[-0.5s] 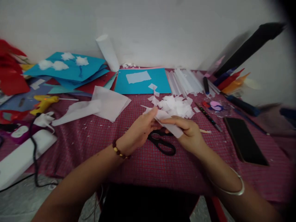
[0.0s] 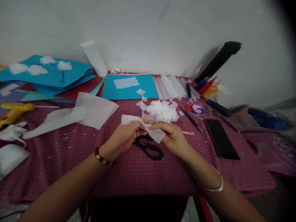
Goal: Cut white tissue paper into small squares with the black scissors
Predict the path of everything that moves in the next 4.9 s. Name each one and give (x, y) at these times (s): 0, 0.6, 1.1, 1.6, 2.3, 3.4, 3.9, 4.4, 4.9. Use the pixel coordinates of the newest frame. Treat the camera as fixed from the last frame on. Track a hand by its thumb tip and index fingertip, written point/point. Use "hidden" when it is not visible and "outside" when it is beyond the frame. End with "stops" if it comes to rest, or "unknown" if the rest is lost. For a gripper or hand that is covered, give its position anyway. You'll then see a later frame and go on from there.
black scissors: (142, 146) (142, 146) (142, 146) (139, 141) (155, 114) (141, 144) (139, 140) (143, 133) (144, 132)
white tissue paper strip: (144, 126) (145, 127) (143, 125) (103, 102) (104, 101) (104, 102) (113, 106) (122, 110) (123, 110)
left hand: (144, 125)/(148, 123) (144, 118)/(148, 126) (150, 123)/(151, 127) (114, 99)/(111, 98) (112, 99)/(108, 100) (111, 99)/(107, 99) (114, 101)/(111, 101) (125, 107)/(122, 104) (129, 112)/(127, 106)
right hand: (156, 132)/(148, 130) (157, 133)/(154, 132) (158, 130)/(156, 130) (156, 156)/(140, 144) (165, 138)/(156, 130) (152, 158)/(138, 139) (154, 149)/(134, 143) (158, 141)/(138, 136) (156, 138)/(141, 139)

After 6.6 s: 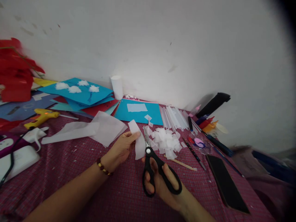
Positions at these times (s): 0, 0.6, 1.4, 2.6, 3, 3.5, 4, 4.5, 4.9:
black scissors: (151, 156) (152, 157) (151, 157) (151, 155) (154, 155) (152, 155) (165, 149) (165, 156) (165, 156)
white tissue paper strip: (139, 139) (139, 140) (137, 140) hidden (145, 147) (141, 139) (122, 150) stops
left hand: (142, 133)/(141, 136) (140, 134)/(137, 140) (138, 131)/(136, 127) unknown
right hand: (163, 162)/(144, 162) (163, 162)/(145, 162) (164, 162)/(149, 163) (163, 161)/(148, 163) (166, 160)/(151, 162) (165, 161)/(147, 159) (172, 162)/(162, 159) (167, 169)/(161, 155) (166, 169)/(161, 156)

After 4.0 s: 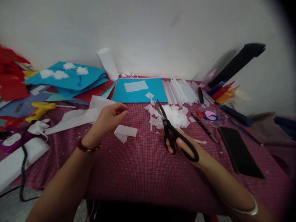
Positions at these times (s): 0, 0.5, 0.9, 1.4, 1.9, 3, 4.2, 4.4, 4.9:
black scissors: (169, 127) (169, 134) (169, 135) (169, 136) (172, 133) (177, 131) (175, 131) (176, 129) (180, 123)
white tissue paper strip: (123, 133) (123, 134) (123, 133) (126, 120) (134, 117) (131, 116) (156, 109) (157, 108) (152, 107)
left hand: (129, 114)/(131, 113) (121, 129)/(123, 131) (124, 135)/(125, 131) (129, 121)/(130, 117) (137, 119)/(138, 117) (138, 109)/(137, 105) (158, 111)/(157, 102) (159, 112)/(155, 99) (154, 107)/(147, 109)
right hand: (176, 141)/(166, 137) (172, 147)/(165, 134) (171, 147)/(164, 135) (171, 147)/(164, 134) (175, 143)/(168, 132) (194, 148)/(171, 137) (183, 141)/(166, 134) (182, 136)/(168, 134) (189, 128)/(178, 137)

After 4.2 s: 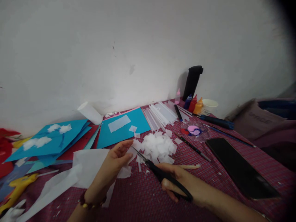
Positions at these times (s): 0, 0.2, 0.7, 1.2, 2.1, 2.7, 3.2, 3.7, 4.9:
black scissors: (156, 171) (156, 168) (161, 158) (160, 172) (159, 172) (159, 171) (160, 167) (167, 170) (167, 174)
white tissue paper strip: (131, 152) (133, 150) (129, 150) (135, 152) (132, 149) (132, 154) (129, 149) (135, 156) (143, 155)
left hand: (135, 153)/(134, 141) (136, 154)/(132, 139) (131, 148)/(126, 153) (136, 155)/(132, 157) (133, 148)/(130, 152) (133, 147)/(135, 148) (129, 144)/(130, 146) (138, 152)/(140, 152) (141, 154)/(138, 158)
right hand: (162, 187)/(151, 177) (161, 180)/(153, 175) (168, 163)/(165, 174) (162, 184)/(157, 181) (164, 184)/(158, 183) (177, 168)/(155, 180) (175, 171)/(161, 181) (187, 168)/(161, 180) (166, 188)/(158, 177)

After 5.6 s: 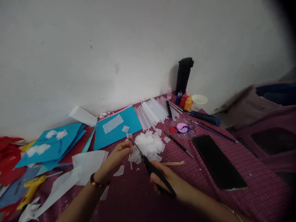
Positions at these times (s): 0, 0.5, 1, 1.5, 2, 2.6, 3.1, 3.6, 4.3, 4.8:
black scissors: (149, 166) (150, 160) (149, 159) (150, 157) (152, 154) (151, 157) (150, 157) (153, 159) (155, 149) (165, 146)
white tissue paper strip: (132, 149) (131, 144) (135, 142) (137, 143) (136, 141) (137, 140) (135, 137) (137, 143) hidden hidden
left hand: (133, 152)/(131, 153) (131, 144)/(128, 146) (136, 140)/(134, 144) (141, 141)/(137, 144) (138, 140)/(135, 142) (140, 141)/(137, 143) (138, 140)/(136, 143) (138, 147)/(139, 150) (139, 141)/(141, 123) (136, 136)/(138, 131)
right hand: (148, 175)/(147, 174) (153, 166)/(149, 168) (151, 168)/(148, 169) (151, 164)/(149, 165) (152, 160)/(151, 162) (151, 164)/(149, 164) (150, 167)/(148, 164) (156, 173)/(150, 156) (167, 150)/(153, 160) (179, 148)/(157, 149)

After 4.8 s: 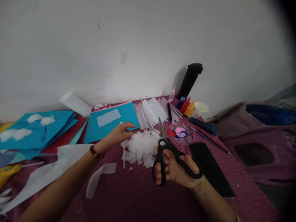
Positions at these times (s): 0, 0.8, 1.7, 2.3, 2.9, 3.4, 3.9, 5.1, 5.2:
black scissors: (166, 149) (141, 181) (147, 162) (150, 158) (151, 157) (153, 153) (150, 158) (152, 153) (153, 152)
white tissue paper strip: (99, 171) (98, 166) (124, 148) (121, 132) (130, 143) (127, 141) (130, 133) (135, 138) (135, 138)
left hand: (134, 134)/(136, 129) (102, 162)/(99, 163) (127, 146)/(124, 149) (122, 136)/(119, 140) (136, 141)/(131, 145) (130, 139)/(126, 142) (130, 132)/(126, 134) (137, 139)/(133, 142) (137, 139)/(133, 141)
right hand: (182, 153)/(156, 151) (150, 204)/(138, 176) (149, 178)/(143, 160) (153, 170)/(147, 157) (151, 168)/(146, 159) (154, 164)/(148, 155) (154, 169)/(146, 160) (155, 161)/(149, 159) (155, 161)/(148, 157)

